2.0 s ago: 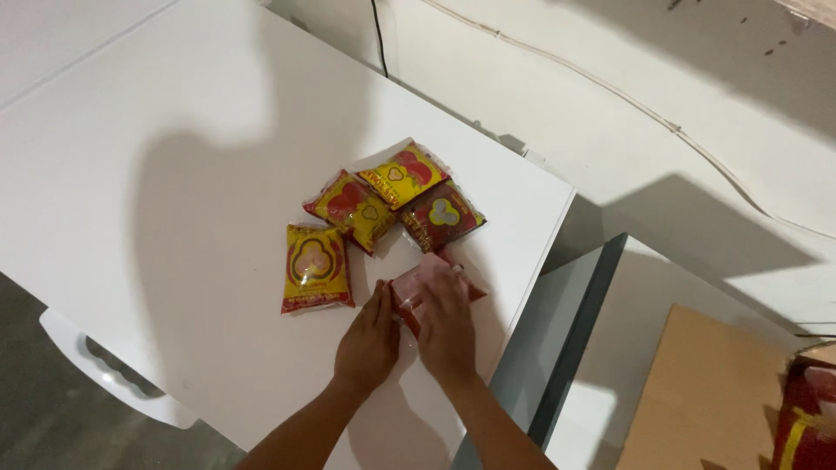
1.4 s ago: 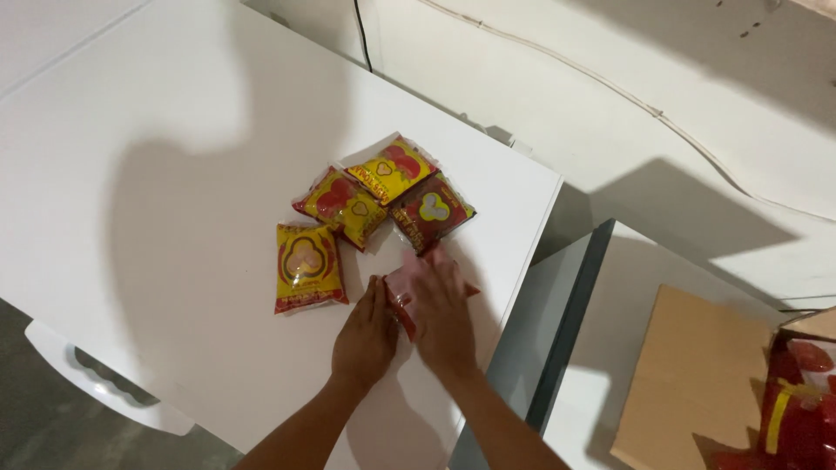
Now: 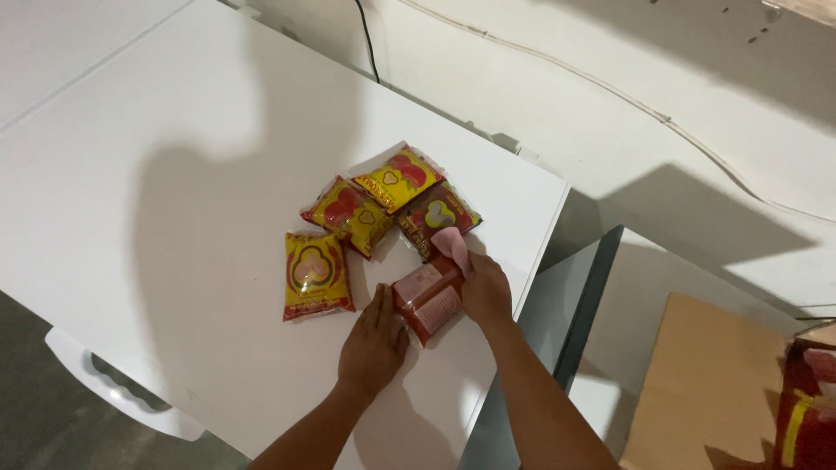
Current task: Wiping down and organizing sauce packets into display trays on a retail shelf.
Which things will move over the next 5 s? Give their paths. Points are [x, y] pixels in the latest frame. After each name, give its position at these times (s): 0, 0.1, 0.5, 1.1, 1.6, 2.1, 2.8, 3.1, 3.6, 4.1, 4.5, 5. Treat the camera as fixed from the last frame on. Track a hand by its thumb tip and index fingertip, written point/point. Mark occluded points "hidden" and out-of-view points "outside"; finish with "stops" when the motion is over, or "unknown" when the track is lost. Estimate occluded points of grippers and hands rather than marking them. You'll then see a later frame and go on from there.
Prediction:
yellow sauce packet with round emblem: [430, 298] [430, 301] [435, 310] [434, 315] [428, 315] [435, 319] [564, 306] [767, 63] outside outside outside outside
small pink cloth: [451, 245] [455, 254] [469, 281] [456, 272] [472, 282] [454, 370] [652, 344] outside outside outside outside outside
left hand: [403, 332]/[395, 310] [406, 336]/[398, 297] [407, 320]/[403, 300] [404, 335]/[399, 320] [398, 329]/[392, 310] [425, 312]/[415, 305] [609, 288]/[578, 284] outside outside outside outside outside
right hand: [467, 267]/[463, 256] [472, 272]/[470, 263] [486, 286]/[475, 291] [469, 300]/[472, 272] [455, 333]/[440, 311] [465, 334]/[467, 334] [641, 314]/[633, 286] outside outside outside outside outside

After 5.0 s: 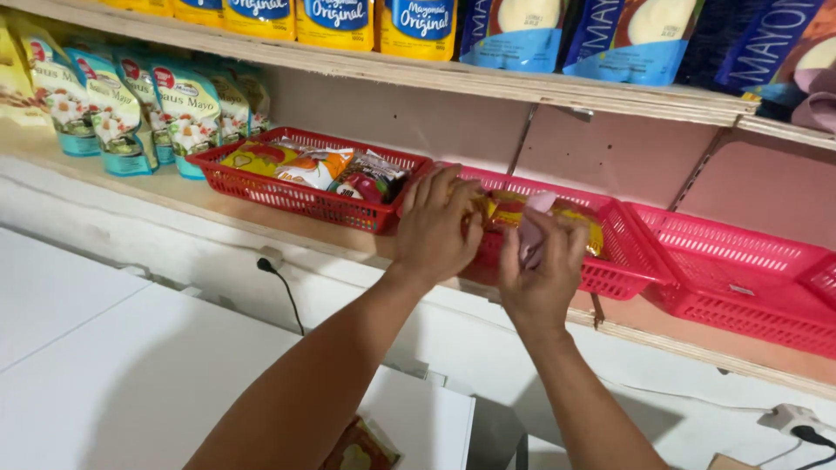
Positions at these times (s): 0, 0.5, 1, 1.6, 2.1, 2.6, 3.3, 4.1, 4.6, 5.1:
dark brown sauce packet: outside outside [365, 464] outside outside outside outside outside outside outside
small pink cloth: [534, 225] outside outside outside outside outside outside outside outside outside
left hand: [475, 221]/[472, 188] outside/[368, 464] outside/[365, 438] outside outside outside outside outside outside outside
right hand: [519, 228]/[535, 210] outside outside outside outside outside outside outside outside outside

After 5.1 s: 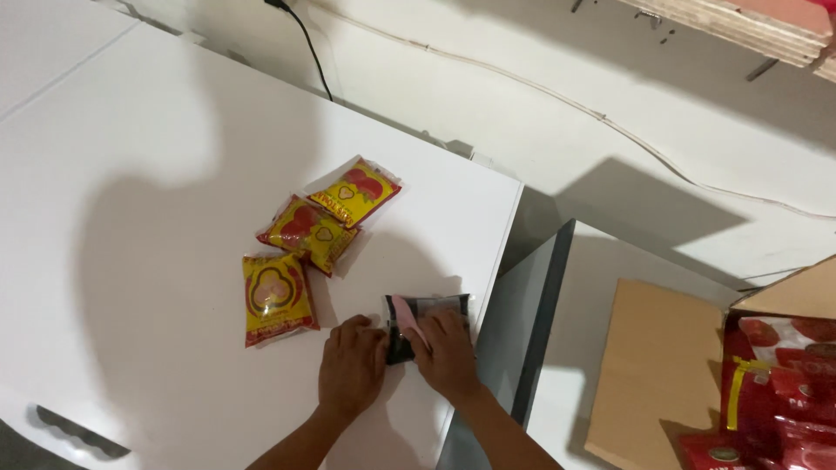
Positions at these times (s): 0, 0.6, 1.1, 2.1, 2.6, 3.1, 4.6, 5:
dark brown sauce packet: [427, 325] [413, 335] [421, 326] [415, 334] [425, 328] [463, 320] outside outside
small pink cloth: [406, 319] [426, 316] [368, 330] [462, 294] [450, 365] [476, 393] hidden outside
left hand: [384, 346]/[381, 334] [379, 356]/[376, 350] [372, 349]/[372, 347] [376, 350]/[370, 356] [428, 361]/[426, 311] [462, 296]/[467, 295] outside outside
right hand: [411, 332]/[419, 326] [427, 320]/[437, 317] [376, 327]/[381, 318] [457, 301]/[465, 299] [467, 325]/[461, 327] [491, 326]/[481, 331] outside outside

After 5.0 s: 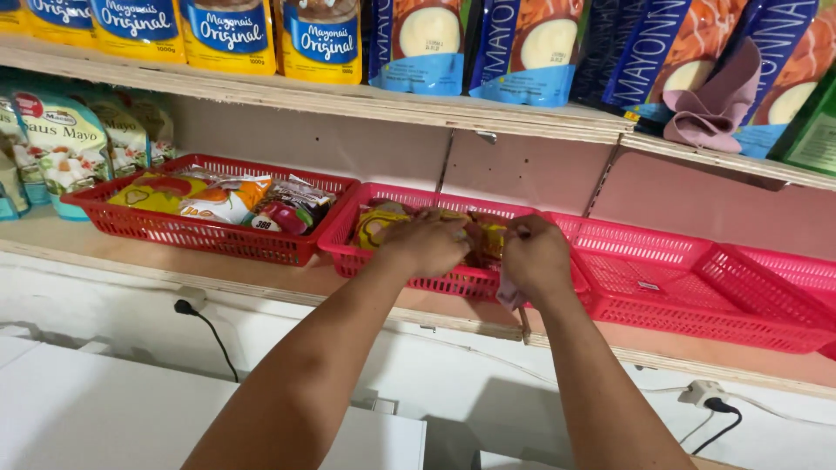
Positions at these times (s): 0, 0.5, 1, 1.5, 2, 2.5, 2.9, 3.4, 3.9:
small pink cloth: [509, 289] [513, 243] outside outside outside outside outside outside outside
left hand: [467, 243]/[465, 219] [445, 240]/[446, 224] [336, 465]/[334, 415] outside outside outside outside outside outside
right hand: [512, 230]/[513, 225] [508, 231]/[508, 219] outside outside outside outside outside outside outside

